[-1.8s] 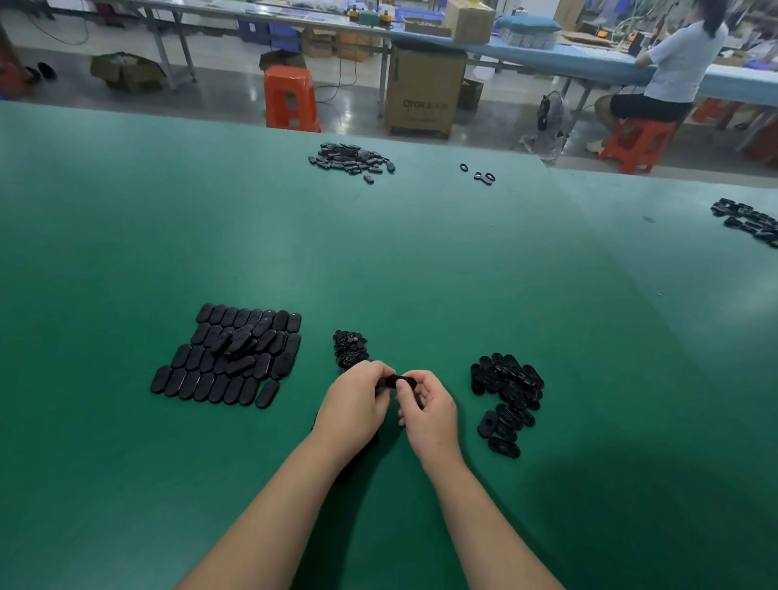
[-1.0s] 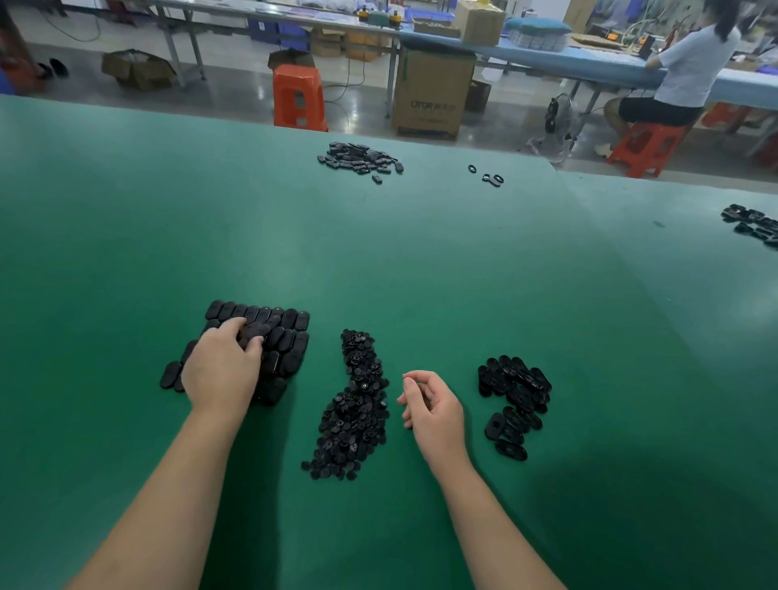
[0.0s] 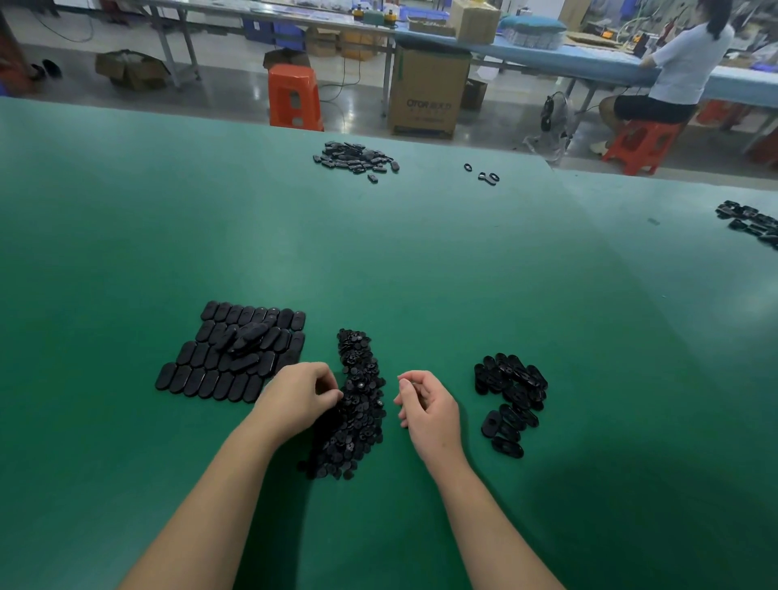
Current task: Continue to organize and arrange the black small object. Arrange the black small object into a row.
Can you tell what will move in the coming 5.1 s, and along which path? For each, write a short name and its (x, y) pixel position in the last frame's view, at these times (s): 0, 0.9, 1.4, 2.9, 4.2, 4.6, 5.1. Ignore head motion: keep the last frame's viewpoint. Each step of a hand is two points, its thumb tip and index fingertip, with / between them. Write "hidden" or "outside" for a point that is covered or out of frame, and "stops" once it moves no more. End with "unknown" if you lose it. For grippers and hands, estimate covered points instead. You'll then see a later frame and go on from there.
left hand: (339, 391)/(335, 393) (340, 370)/(340, 364) (343, 371)/(342, 367) (336, 369)/(342, 366) (391, 378)/(388, 370) stops
right hand: (403, 382)/(396, 385) (449, 369)/(446, 366) (479, 370)/(491, 375) (401, 379)/(397, 374) stops

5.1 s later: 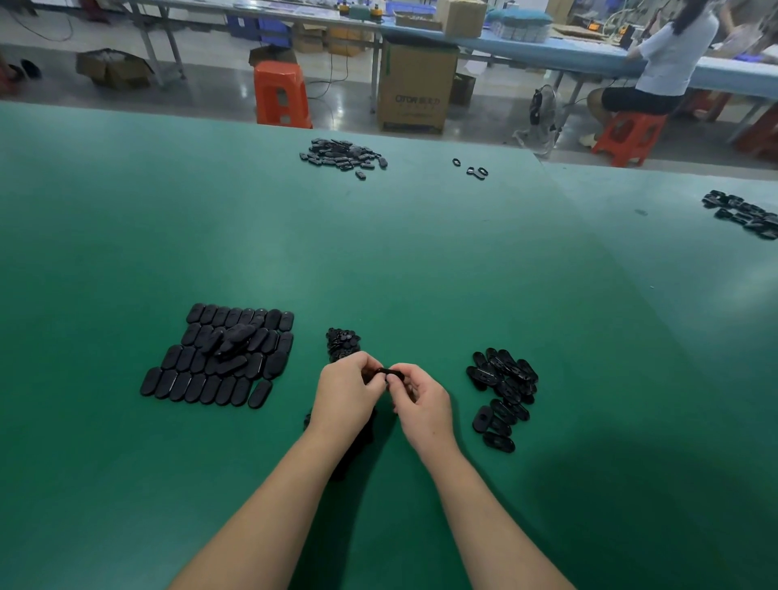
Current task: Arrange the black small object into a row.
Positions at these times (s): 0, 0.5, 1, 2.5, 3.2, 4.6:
black oval plastic shell: (390, 375) (392, 372) (253, 334) (238, 333) stops
left hand: (378, 374)/(380, 373) (378, 376)/(388, 355) (255, 336)/(245, 326) (335, 367)/(343, 358) (315, 360)/(323, 358) (318, 361)/(323, 361)
right hand: (390, 379)/(384, 376) (393, 375)/(388, 376) (396, 371)/(387, 372) (394, 375)/(384, 379) (408, 372)/(398, 373) (404, 374)/(399, 363)

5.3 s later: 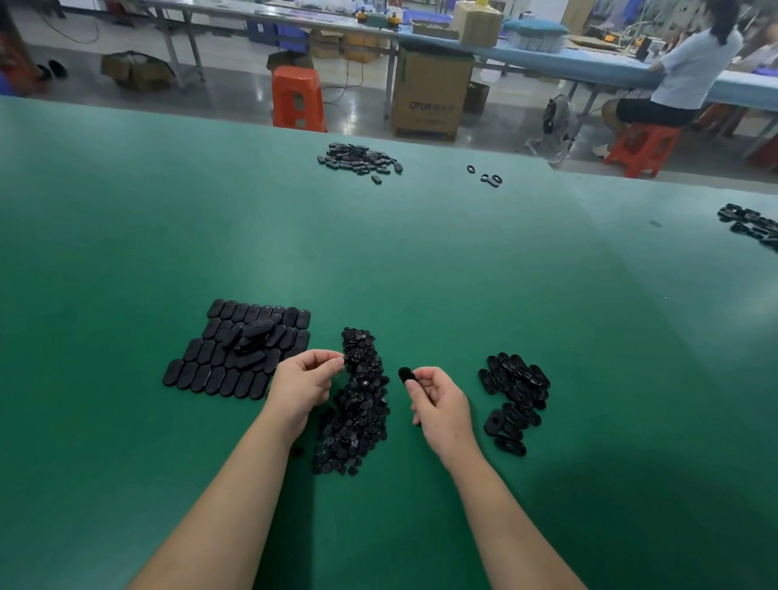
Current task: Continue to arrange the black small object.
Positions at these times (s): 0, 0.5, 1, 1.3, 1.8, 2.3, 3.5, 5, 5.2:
black oval plastic shell: (408, 378) (412, 380) (411, 373) (416, 375) (417, 375) (412, 374) (409, 381) (256, 357) (256, 357)
left hand: (342, 364)/(343, 364) (343, 365)/(344, 366) (391, 372)/(394, 374) (402, 372)/(408, 376) (404, 370)/(409, 372) (408, 374)/(408, 370) (399, 381)/(405, 362) (312, 427)/(306, 426) (320, 401)/(316, 402)

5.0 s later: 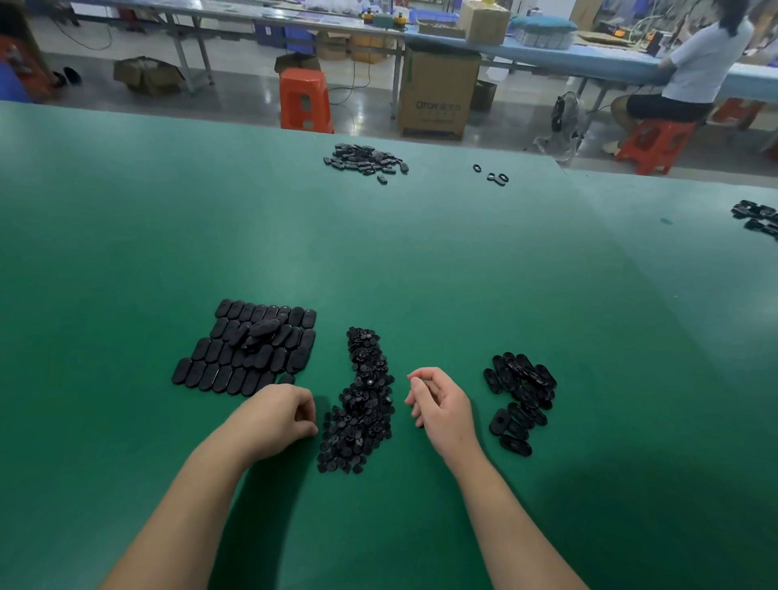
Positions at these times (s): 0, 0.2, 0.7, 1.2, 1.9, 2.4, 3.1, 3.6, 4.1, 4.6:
black oval plastic shell: (492, 380) (492, 380) (492, 380) (471, 379) (440, 379) (431, 376) (407, 377) (403, 379) stops
left hand: (317, 426)/(312, 424) (325, 399)/(321, 401) (338, 378)/(337, 384) (333, 376)/(332, 381) (329, 376)/(331, 359) (333, 378)/(338, 367) (331, 376)/(336, 363) (340, 379)/(349, 370) (392, 385)/(400, 383) (394, 382)/(397, 381)
right hand: (414, 381)/(406, 384) (414, 381)/(406, 385) (413, 384)/(406, 387) (453, 368)/(454, 360) (437, 378)/(439, 364) (444, 378)/(437, 362) (405, 388)/(407, 366) (404, 389)/(401, 379) stops

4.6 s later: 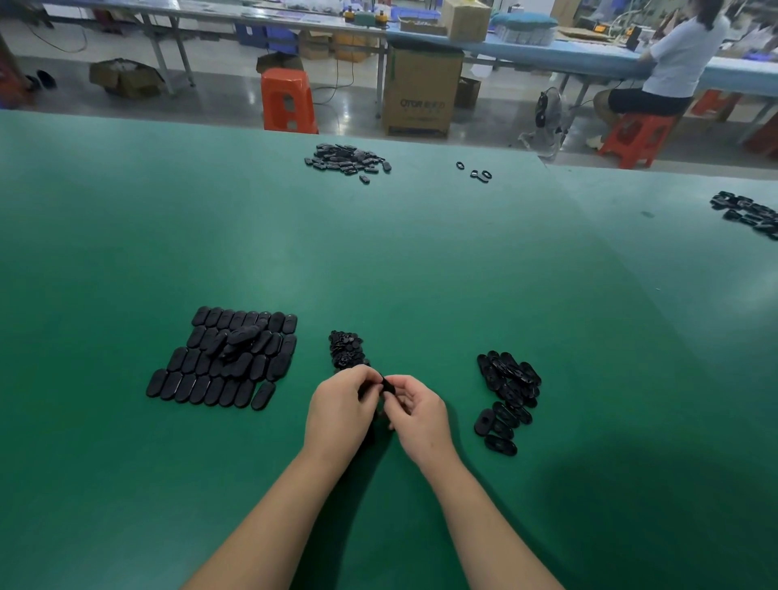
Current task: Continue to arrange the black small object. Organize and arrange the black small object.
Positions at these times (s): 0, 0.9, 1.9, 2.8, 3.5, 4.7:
black oval plastic shell: (388, 387) (385, 383) (386, 386) (284, 353) (245, 354) (245, 354)
left hand: (376, 386)/(379, 385) (374, 383)/(377, 384) (376, 387)/(376, 384) (282, 363)/(273, 348) (310, 383)/(314, 379) (321, 385)/(322, 384)
right hand: (385, 396)/(378, 384) (388, 397)/(379, 384) (386, 392)/(377, 387) (386, 387)/(381, 383) (388, 388)/(378, 384) (488, 412)/(465, 389)

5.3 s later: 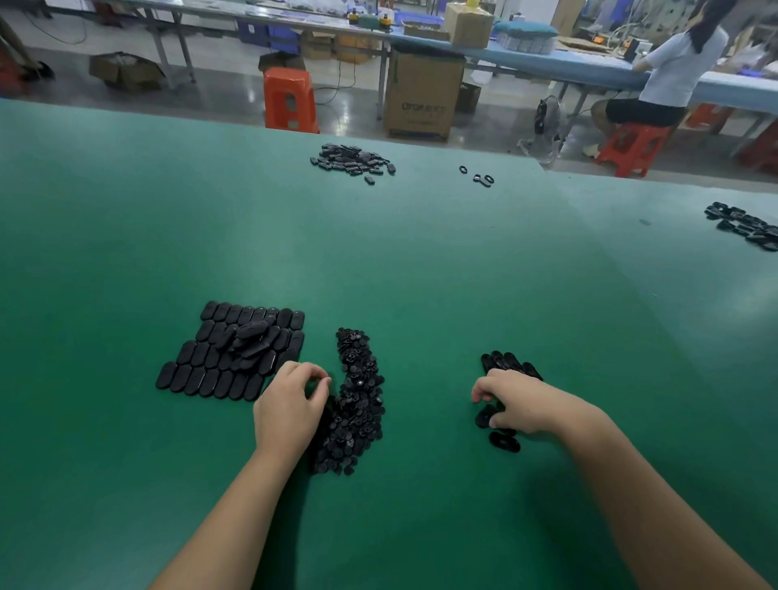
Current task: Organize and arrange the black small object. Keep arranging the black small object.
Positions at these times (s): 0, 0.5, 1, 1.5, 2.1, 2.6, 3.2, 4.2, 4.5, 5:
black oval plastic shell: (485, 416) (445, 369) (402, 373) (397, 372) (396, 382) (390, 377) (394, 380) (343, 358) (260, 346) (261, 346)
left hand: (324, 380)/(324, 382) (323, 381)/(324, 379) (321, 379)/(324, 368) (330, 367)/(336, 362) (380, 381)/(391, 378) (385, 381)/(383, 366) (384, 384)/(384, 386) (336, 369)/(337, 354) (256, 351)/(247, 337) (333, 361)/(333, 364)
right hand: (488, 419)/(473, 399) (443, 370)/(444, 365) (404, 381)/(400, 366) (402, 385)/(394, 373) (394, 391)/(390, 382) (399, 391)/(391, 382) (396, 386)/(389, 383) (397, 378)/(390, 374) (397, 380)/(389, 379) (396, 381)/(389, 384)

